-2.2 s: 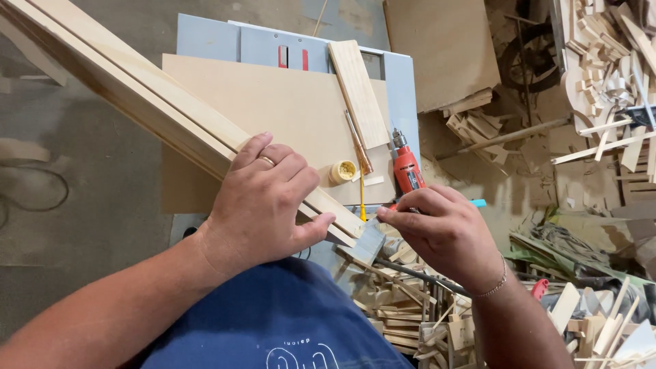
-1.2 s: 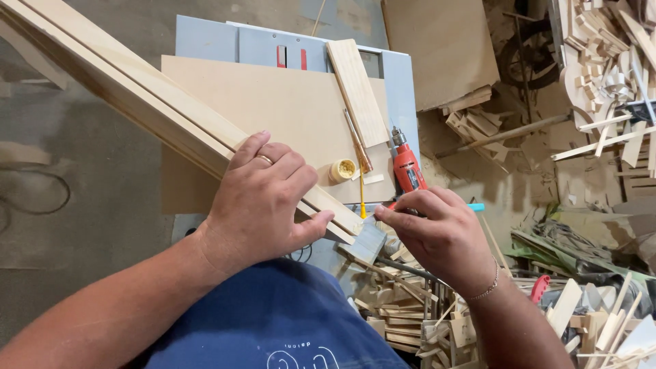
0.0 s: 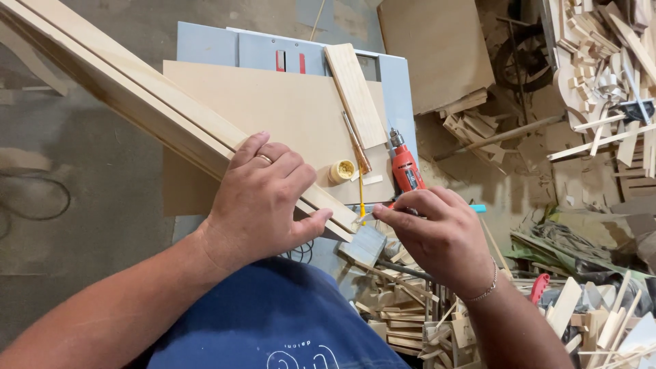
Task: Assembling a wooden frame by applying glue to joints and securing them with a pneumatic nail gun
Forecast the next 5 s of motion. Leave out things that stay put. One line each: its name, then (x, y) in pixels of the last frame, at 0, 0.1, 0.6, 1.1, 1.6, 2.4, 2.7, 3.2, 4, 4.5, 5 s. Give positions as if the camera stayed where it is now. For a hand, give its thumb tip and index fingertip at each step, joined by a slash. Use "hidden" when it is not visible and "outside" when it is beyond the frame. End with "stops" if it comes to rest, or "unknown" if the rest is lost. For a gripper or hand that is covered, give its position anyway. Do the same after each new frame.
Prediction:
wooden frame with panel: (169, 121) (168, 122) (167, 120) (172, 119) (169, 119) (172, 118) (175, 119) (173, 119) (174, 116) (152, 132) (135, 114)
small knife with teal handle: (416, 213) (412, 214) (418, 222) (419, 225) (420, 227) (416, 228) (414, 230) (412, 224) (416, 228) (422, 237) (331, 201)
left hand: (325, 214)/(304, 185) (325, 214)/(304, 186) (326, 212)/(304, 183) (327, 211)/(306, 181) (327, 212)/(306, 181) (328, 211)/(305, 184) (328, 212)/(306, 182) (327, 212)/(304, 182) (329, 210)/(307, 182) (327, 214)/(312, 183) (238, 184)/(241, 127)
right hand: (389, 217)/(374, 215) (386, 216)/(371, 215) (391, 220)/(374, 215) (396, 220)/(376, 213) (397, 223)/(375, 216) (398, 230)/(382, 217) (395, 232)/(381, 218) (395, 222)/(373, 215) (399, 223)/(376, 218) (393, 223)/(391, 192) (302, 207)/(313, 160)

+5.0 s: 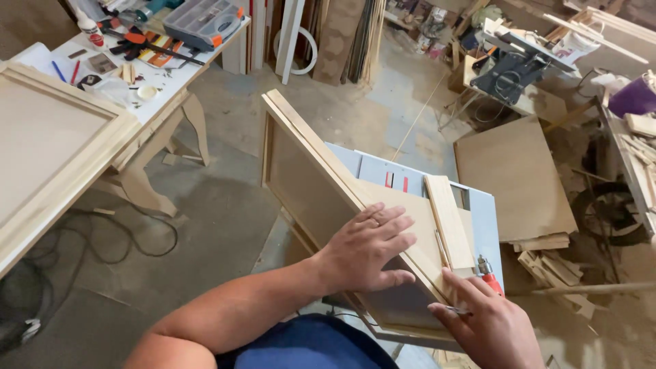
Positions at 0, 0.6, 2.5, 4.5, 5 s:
small knife with teal handle: (459, 311) (394, 243) hidden (473, 298) (459, 277)
left hand: (412, 279)/(412, 237) (265, 199)/(278, 216) (281, 147)/(276, 149) unknown
right hand: (432, 309)/(444, 271) (374, 244)/(394, 222) (386, 322)/(386, 318) (460, 294)/(453, 298) (444, 278)/(446, 284)

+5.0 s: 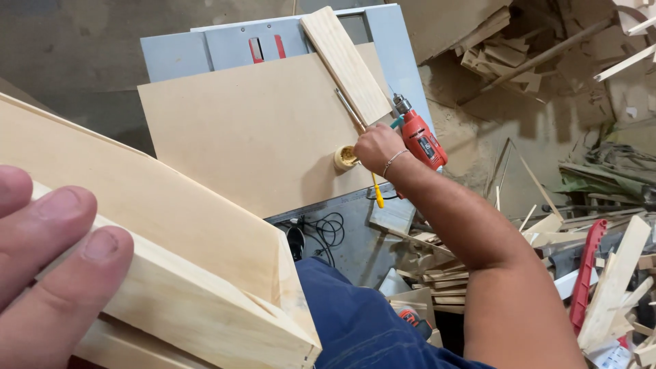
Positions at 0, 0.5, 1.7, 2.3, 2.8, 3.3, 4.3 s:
wooden frame with panel: hidden (152, 262) outside outside outside outside outside
small knife with teal handle: (377, 140) (369, 155) (481, 294) outside outside outside outside
right hand: (362, 150)/(367, 155) (369, 153)/(364, 159) (418, 307)/(370, 284) (418, 349)/(353, 339) (399, 355)/(331, 350) (413, 345)/(354, 332) (418, 351)/(366, 340)

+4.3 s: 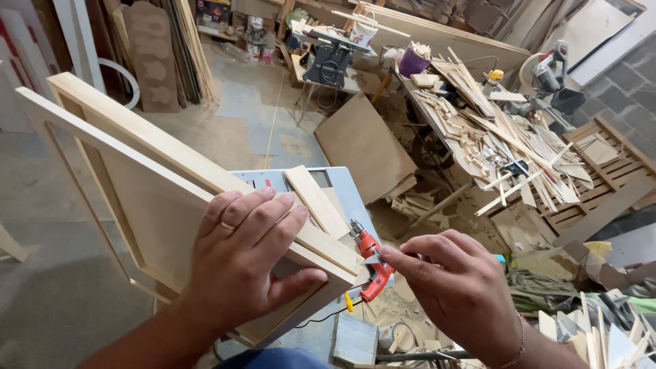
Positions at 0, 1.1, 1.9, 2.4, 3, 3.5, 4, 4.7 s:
right hand: (400, 263)/(381, 251) (390, 264)/(375, 252) (401, 268)/(381, 258) (392, 270)/(372, 258) (397, 276)/(375, 264) (399, 266)/(381, 256) (402, 261)/(381, 253) (400, 271)/(379, 262)

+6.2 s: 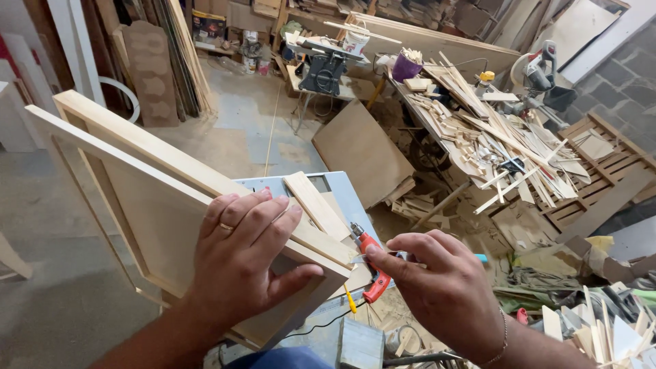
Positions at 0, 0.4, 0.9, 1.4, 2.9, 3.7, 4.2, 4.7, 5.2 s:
wooden frame with panel: (182, 223) (183, 223) (186, 222) (190, 220) (228, 260) (246, 221) (261, 208) (170, 285) (153, 316)
small knife with teal handle: (412, 257) (416, 259) (417, 256) (413, 249) hidden hidden (421, 282) (307, 345) (291, 338)
left hand: (324, 271)/(299, 210) (323, 272)/(298, 211) (325, 271)/(300, 211) (326, 271)/(301, 211) (233, 246)/(200, 182) (148, 199)/(152, 219) (190, 186)/(121, 171) (197, 281)/(150, 247) (94, 337)/(85, 278)
right hand: (387, 263)/(366, 253) (393, 263)/(369, 252) (392, 264)/(371, 253) (390, 255)/(371, 245) (327, 267)/(331, 220) (337, 234)/(349, 212) (393, 292)/(407, 293) (292, 351)/(300, 337) (290, 342)/(285, 332)

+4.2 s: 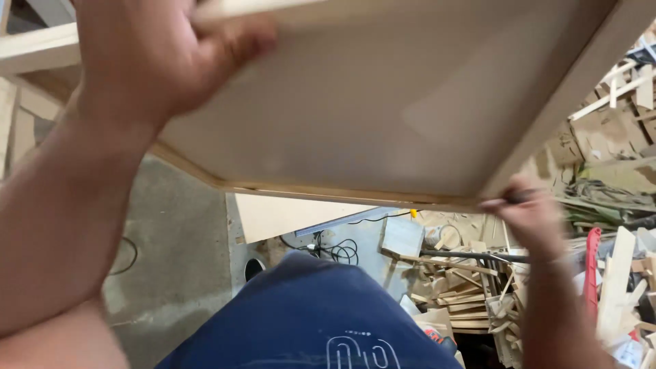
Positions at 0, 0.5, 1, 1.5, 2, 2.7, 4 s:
wooden frame with panel: (348, 103) (249, 181) (236, 207) (242, 203) (256, 196) (270, 182) (270, 177)
small knife with teal handle: (518, 197) (369, 238) (352, 229) (355, 219) (354, 220) (408, 188) (399, 194)
left hand: (283, 72)/(193, 49) (288, 186)/(235, 145) (192, 223)/(171, 170) (198, 220)/(180, 166) (225, 211)/(196, 165) (274, 204)/(242, 162) (291, 199)/(257, 160)
right hand: (478, 204)/(496, 207) (355, 241)/(361, 230) (352, 233)/(346, 224) (351, 221)/(344, 218) (357, 221)/(348, 217) (404, 192)/(399, 182) (397, 197)/(393, 190)

